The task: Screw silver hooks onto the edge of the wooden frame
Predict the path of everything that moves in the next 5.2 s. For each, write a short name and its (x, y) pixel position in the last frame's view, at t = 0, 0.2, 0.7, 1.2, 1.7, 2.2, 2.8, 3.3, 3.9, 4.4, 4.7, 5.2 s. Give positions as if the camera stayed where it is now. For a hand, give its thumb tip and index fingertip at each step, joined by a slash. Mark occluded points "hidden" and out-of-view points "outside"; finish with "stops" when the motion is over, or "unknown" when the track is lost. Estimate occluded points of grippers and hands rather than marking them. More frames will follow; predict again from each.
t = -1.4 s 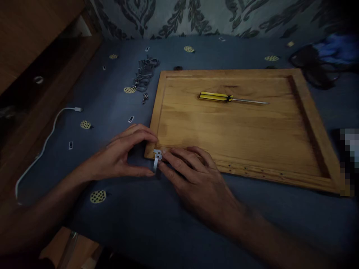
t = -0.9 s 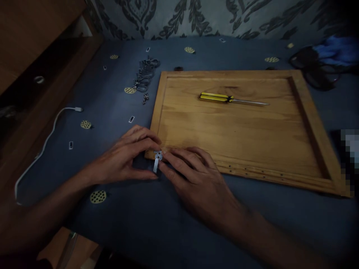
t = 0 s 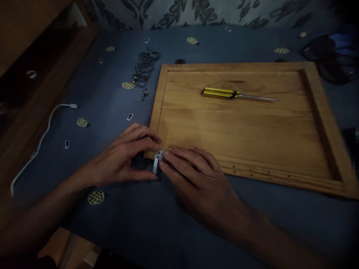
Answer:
left hand: (159, 174)/(161, 152) (159, 174)/(160, 152) (159, 174)/(159, 154) (158, 175)/(160, 155) (132, 105)/(137, 105) (129, 96)/(143, 95) (135, 93)/(140, 93) (139, 94)/(142, 97) (140, 95)/(143, 96) (136, 96)/(142, 96) (124, 96)/(137, 92) (123, 98)/(128, 101)

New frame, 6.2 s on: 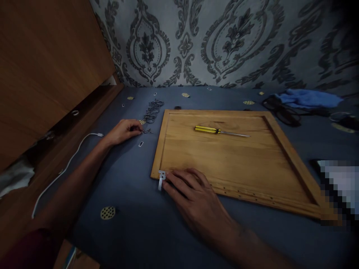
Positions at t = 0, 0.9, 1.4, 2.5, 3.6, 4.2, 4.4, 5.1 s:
small metal screw: hidden (161, 148) (163, 167) (164, 172) (161, 171) (164, 173) stops
left hand: (142, 133)/(141, 133) (162, 149)/(158, 149) (165, 166)/(160, 167) (169, 174)/(161, 174) (161, 172)/(160, 173) (164, 173)/(163, 173) (162, 191)/(165, 170) (166, 197)/(166, 173)

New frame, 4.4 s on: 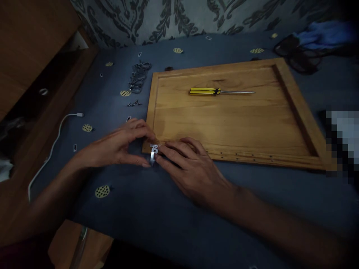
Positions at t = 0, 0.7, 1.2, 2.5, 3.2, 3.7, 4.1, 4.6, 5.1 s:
yellow and black screwdriver: (217, 91) (217, 91) (217, 91) (166, 111) (162, 115) (156, 120) (137, 119) (121, 127) (127, 125)
left hand: (153, 165)/(156, 143) (159, 170)/(158, 146) (158, 167)/(159, 147) (158, 170)/(156, 149) (158, 170)/(155, 150) (159, 170)/(155, 151) (159, 171)/(151, 153) (159, 169)/(149, 154) (159, 170)/(153, 151)
right hand: (166, 164)/(155, 157) (164, 164)/(155, 156) (163, 167)/(153, 159) (158, 114)/(174, 104) (152, 117)/(160, 108) (148, 125)/(157, 115) (130, 133)/(134, 121) (113, 138)/(125, 128) (117, 139)/(128, 125)

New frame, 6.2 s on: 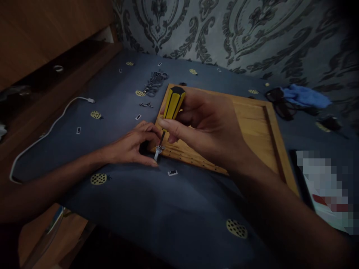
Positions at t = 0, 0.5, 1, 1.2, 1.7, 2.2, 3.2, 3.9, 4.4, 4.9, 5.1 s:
yellow and black screwdriver: (169, 117) (169, 118) (169, 119) (169, 120) (173, 120) (169, 125) (167, 129) (172, 122) (174, 120) (171, 122) (168, 126)

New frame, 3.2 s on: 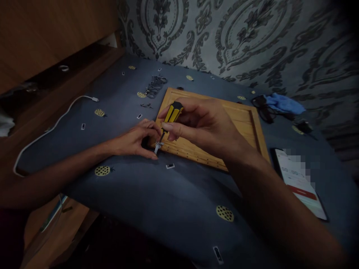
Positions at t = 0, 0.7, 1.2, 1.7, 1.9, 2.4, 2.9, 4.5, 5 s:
yellow and black screwdriver: (169, 122) (174, 116) (175, 115) (173, 116) (171, 119) (172, 119) (172, 118) (175, 115) (175, 115)
small metal screw: (160, 143) (161, 139) (163, 137) (164, 138) (164, 140) (167, 136) stops
right hand: (154, 129)/(163, 126) (159, 116)/(173, 116) (160, 114)/(171, 116) (159, 120)/(166, 118) (156, 122)/(167, 123) (159, 124)/(167, 126) (163, 123)/(173, 126) (158, 118)/(174, 120) (159, 119)/(178, 122)

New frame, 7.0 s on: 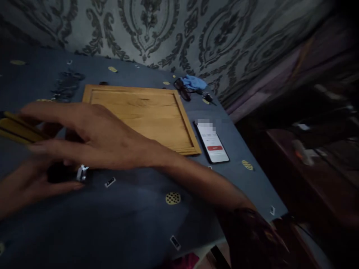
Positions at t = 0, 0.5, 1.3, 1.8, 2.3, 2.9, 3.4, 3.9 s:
yellow and black screwdriver: (27, 134) (32, 132) (42, 126) (45, 132) (39, 129) (30, 125) (42, 134) hidden
small metal screw: hidden hidden (42, 170) (49, 170) (39, 172) (25, 174) (43, 173) hidden

